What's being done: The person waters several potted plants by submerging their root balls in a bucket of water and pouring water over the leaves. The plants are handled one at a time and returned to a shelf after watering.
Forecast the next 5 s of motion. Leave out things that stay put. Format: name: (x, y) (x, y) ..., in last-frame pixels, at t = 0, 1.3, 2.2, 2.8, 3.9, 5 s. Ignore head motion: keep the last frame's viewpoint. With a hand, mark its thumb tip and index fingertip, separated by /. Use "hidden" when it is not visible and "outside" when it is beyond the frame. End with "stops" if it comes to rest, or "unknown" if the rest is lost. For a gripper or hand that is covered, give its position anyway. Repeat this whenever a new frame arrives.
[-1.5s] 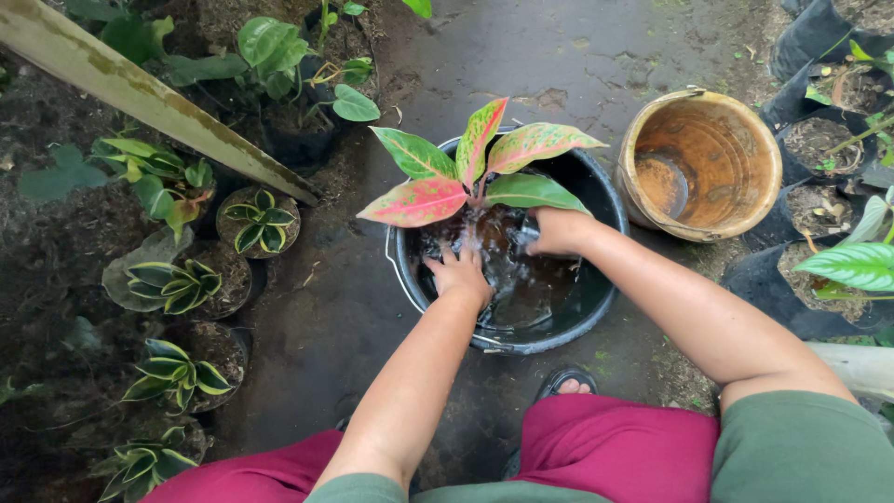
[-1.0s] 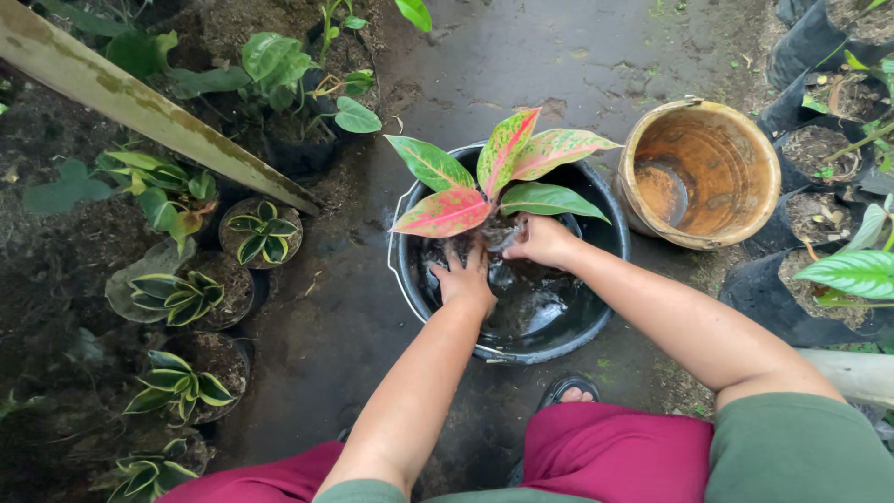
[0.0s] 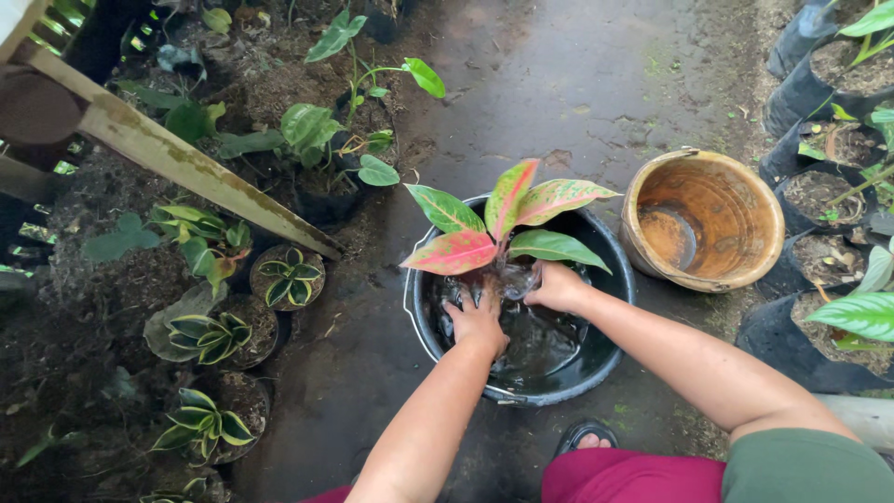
pink and green leafed plant in a brown fiber ball: (489, 275) (484, 292) (520, 270) (480, 280) (491, 282) (483, 276)
small clear plastic cup: (520, 281) (528, 339) (528, 339) hidden (535, 259) hidden
left hand: (506, 341)/(496, 293) (493, 325)/(486, 292) (529, 286)/(514, 249) (483, 294)/(450, 259) (495, 293)/(461, 256) (486, 288)/(447, 253)
right hand: (526, 302)/(532, 278) (482, 261)/(479, 246) (523, 260)/(514, 226) (535, 343)/(505, 312) (538, 279)/(541, 231) (532, 318)/(510, 305)

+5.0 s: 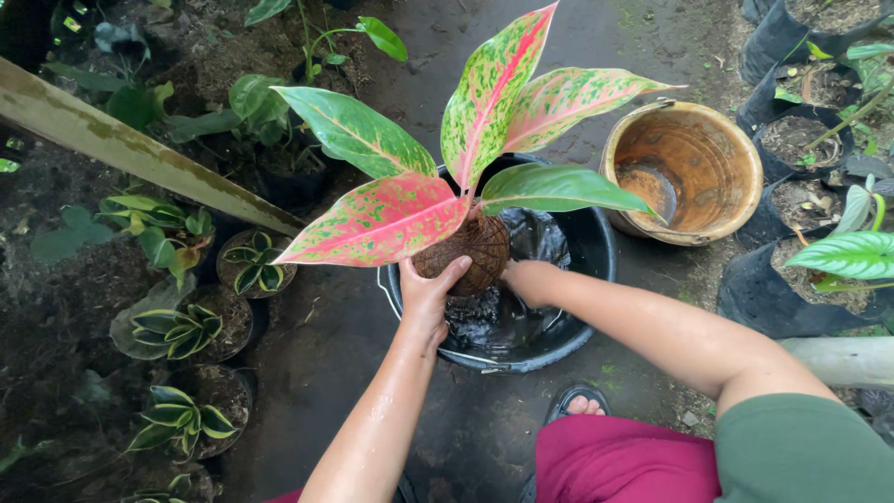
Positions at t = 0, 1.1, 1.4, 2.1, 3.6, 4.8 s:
pink and green leafed plant in a brown fiber ball: (465, 249) (470, 252) (468, 251) (461, 248) (463, 245) (524, 262)
small clear plastic cup: hidden (505, 226) (516, 231) hidden (538, 239) hidden
left hand: (469, 262)/(427, 228) (478, 265)/(442, 226) (476, 266)/(441, 229) (464, 261)/(433, 229) (467, 259)/(431, 223) (526, 283)/(506, 237)
right hand: (522, 289)/(499, 278) (518, 240)/(514, 190) (543, 244)/(532, 202) (519, 300)/(505, 293) (557, 251)/(539, 212) (533, 222)/(516, 223)

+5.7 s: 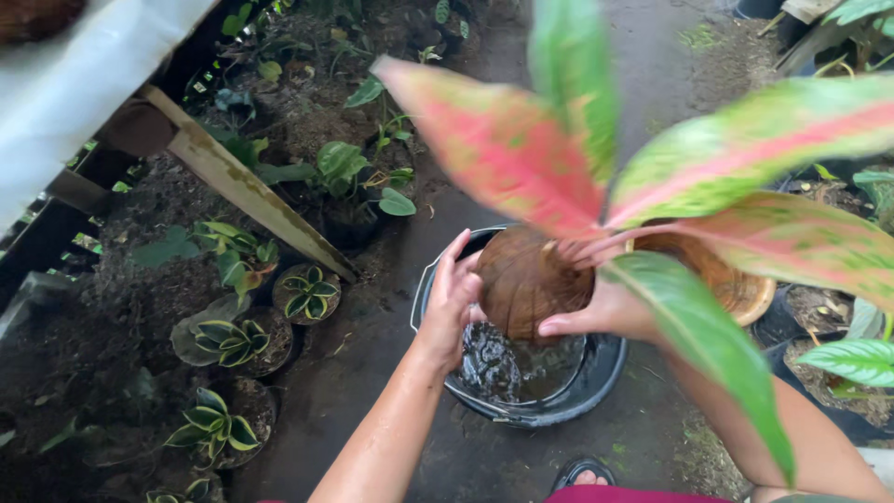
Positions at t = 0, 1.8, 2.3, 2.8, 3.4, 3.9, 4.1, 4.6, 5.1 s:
pink and green leafed plant in a brown fiber ball: (535, 279) hidden hidden outside stops
black bucket with a wire handle: (522, 333) (522, 333) (522, 333) (522, 333) (522, 333) (522, 333) (523, 304) (552, 297) (470, 214)
left hand: (472, 282)/(465, 240) (493, 355)/(467, 312) (490, 357)/(465, 314) (483, 352)/(461, 307) (489, 346)/(470, 299) (478, 325)/(442, 310) (551, 360)/(518, 334) (659, 499)/(618, 436) (283, 250)/(297, 231)

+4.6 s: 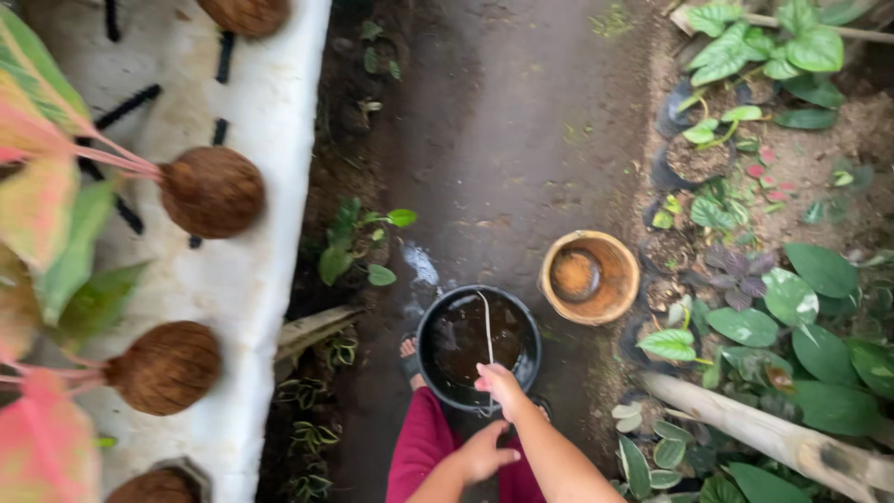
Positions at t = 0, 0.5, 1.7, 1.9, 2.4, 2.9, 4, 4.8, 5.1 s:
black bucket with a wire handle: (479, 348) (424, 351) (507, 130) (522, 132) (502, 145) stops
left hand: (516, 458)/(510, 424) (359, 444)/(354, 413) (463, 194)/(453, 174) (473, 198)/(466, 177) (491, 198)/(489, 183) (526, 222)/(543, 197) (456, 246)/(459, 206) (505, 230)/(484, 182) (546, 237)/(505, 164)
right hand: (473, 364)/(473, 368) (417, 342)/(420, 349) (491, 155)/(497, 157) (493, 159)/(501, 163) (532, 173)/(528, 178) (526, 143)/(518, 119) (632, 63)/(688, 84) (616, 117)/(646, 93) (521, 232)/(554, 197)

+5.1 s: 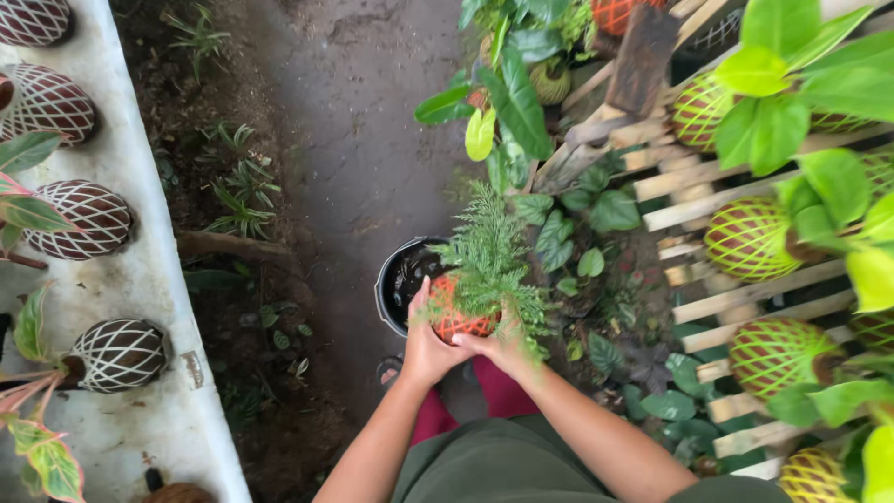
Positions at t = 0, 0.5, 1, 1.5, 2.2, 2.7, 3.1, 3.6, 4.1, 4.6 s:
small clear plastic cup: hidden hidden hidden hidden (472, 240) (469, 212) (470, 216) (472, 221) (468, 215) hidden
fern in an orange netted ball: (461, 307) (415, 143) (423, 131) (421, 158) (428, 172) (430, 185) (433, 190) (432, 194) (434, 191) (442, 197)
left hand: (478, 339)/(423, 275) (426, 254)/(405, 239) (443, 230)/(414, 207) (446, 234)/(428, 209) (454, 232)/(431, 202) (451, 238)/(429, 208) (448, 237)/(430, 214) (447, 227)/(430, 219) (454, 228)/(430, 212) (452, 237)/(428, 215)
right hand: (454, 335)/(483, 283) (465, 242)/(477, 229) (449, 238)/(446, 216) (461, 257)/(456, 250) (482, 253)/(470, 240) (468, 223)/(475, 204) (458, 220)/(466, 201) (474, 234)/(480, 217) (472, 229)/(477, 214) (462, 217)/(469, 205)

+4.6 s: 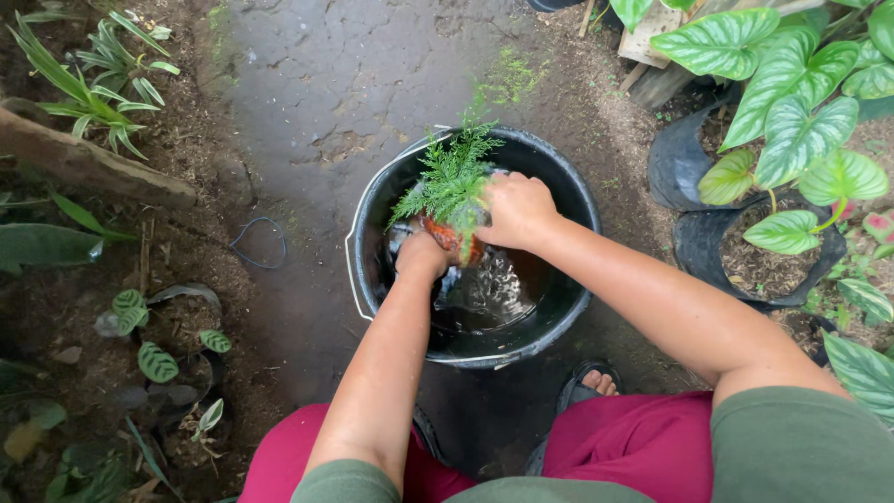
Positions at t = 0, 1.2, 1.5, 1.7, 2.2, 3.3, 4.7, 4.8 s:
small clear plastic cup: hidden (479, 214) (472, 215) (476, 224) (496, 230) (496, 245) (452, 291) (452, 291)
fern in an orange netted ball: (454, 235) (437, 236) (436, 237) (438, 233) (441, 229) (446, 235) (427, 233) (430, 229)
left hand: (460, 260)/(409, 226) (442, 241)/(414, 232) (439, 249)/(409, 229) (436, 237)/(414, 228) (437, 235)/(414, 225) (435, 245)/(413, 229) (424, 247)/(392, 224) (424, 251)/(399, 229)
right hand: (483, 233)/(492, 204) (479, 235)/(483, 210) (476, 232)/(482, 207) (495, 232)/(497, 208) (508, 242)/(504, 221) (515, 253)/(507, 230) (439, 253)/(437, 235) (437, 248)/(434, 232)

